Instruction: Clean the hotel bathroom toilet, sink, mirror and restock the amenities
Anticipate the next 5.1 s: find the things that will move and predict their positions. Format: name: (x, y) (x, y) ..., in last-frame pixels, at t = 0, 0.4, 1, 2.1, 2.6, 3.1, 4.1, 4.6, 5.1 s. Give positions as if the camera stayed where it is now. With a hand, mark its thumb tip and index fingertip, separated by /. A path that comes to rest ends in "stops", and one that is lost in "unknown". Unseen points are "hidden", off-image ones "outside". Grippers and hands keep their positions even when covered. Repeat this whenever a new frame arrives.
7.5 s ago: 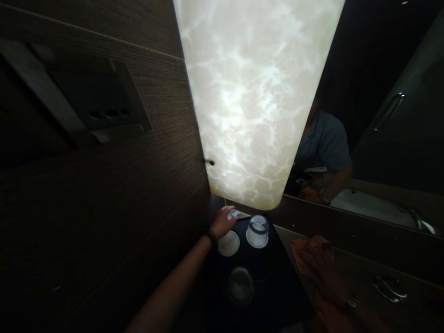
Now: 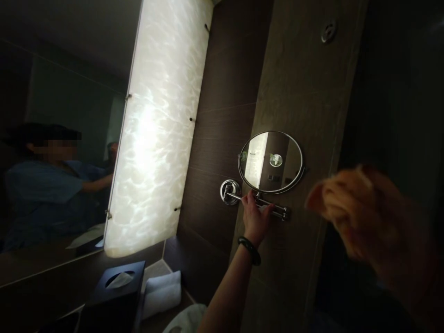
orange cleaning cloth: hidden (244, 182) (288, 202) (341, 206) (279, 116) (270, 164) (251, 262) (263, 226) (265, 192)
round chrome swing-arm mirror: (271, 162) (266, 161) (260, 162) (289, 167) (267, 167) (267, 166) (266, 163) (266, 163) (271, 162)
small white paper scrap: hidden hidden hidden (256, 245) (226, 238) (208, 233) (230, 229) (230, 254) (207, 230)
left hand: (269, 207)/(253, 192) (225, 216)/(219, 208) (223, 203)/(222, 195) (277, 233)/(274, 220) (257, 199)/(255, 196) (216, 225)/(218, 222) (242, 220)/(235, 205) (233, 221)/(247, 224) (215, 210)/(217, 208)

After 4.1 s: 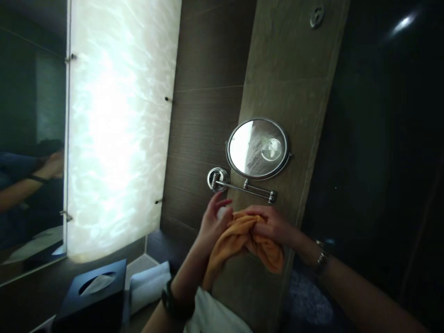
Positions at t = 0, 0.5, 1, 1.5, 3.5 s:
orange cleaning cloth: (244, 240) (258, 207) (253, 176) (288, 190) (292, 175)
small white paper scrap: (222, 214) (229, 236) (198, 217) hidden (249, 202)
left hand: (234, 204)/(225, 191) (231, 205)/(240, 207) (205, 197)/(205, 196) (225, 161)/(225, 155) (260, 183)/(254, 179)
right hand: (247, 227)/(234, 217) (262, 192)/(246, 172) (251, 180)/(240, 178) (287, 189)/(270, 191) (300, 185)/(290, 167)

